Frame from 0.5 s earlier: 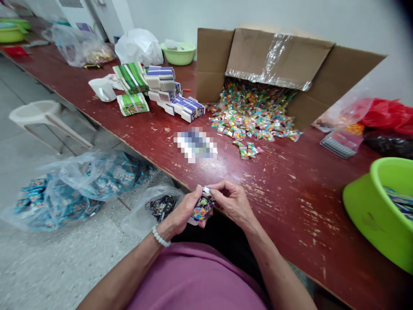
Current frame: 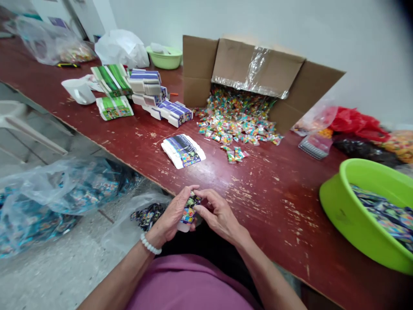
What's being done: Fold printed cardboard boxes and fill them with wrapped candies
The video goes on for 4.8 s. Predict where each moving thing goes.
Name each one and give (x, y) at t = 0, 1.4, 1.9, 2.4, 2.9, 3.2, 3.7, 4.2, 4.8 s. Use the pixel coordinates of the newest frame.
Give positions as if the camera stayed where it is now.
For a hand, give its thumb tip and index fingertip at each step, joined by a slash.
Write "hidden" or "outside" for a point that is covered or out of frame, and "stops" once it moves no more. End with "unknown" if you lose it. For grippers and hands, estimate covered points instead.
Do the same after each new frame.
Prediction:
purple printed candy box: (189, 212) (198, 207) (204, 211) (198, 215) (198, 217) (197, 217) (187, 209) hidden hidden
purple printed candy box: (188, 152) (188, 152) (188, 152) (188, 152) (188, 152) (188, 152) (188, 152) (190, 155) (182, 186)
left hand: (193, 188)/(201, 187) (201, 214)/(200, 196) (209, 223)/(212, 208) (205, 202)/(209, 203) (199, 191)/(213, 194) (199, 192)/(209, 201) (187, 188)/(194, 188) (139, 203)/(133, 198) (159, 183)/(165, 179)
right hand: (197, 206)/(192, 194) (213, 197)/(212, 195) (212, 195)/(211, 196) (205, 205)/(204, 200) (204, 204)/(203, 205) (204, 202)/(202, 204) (185, 218)/(184, 189) (196, 158)/(206, 152) (200, 172)/(203, 173)

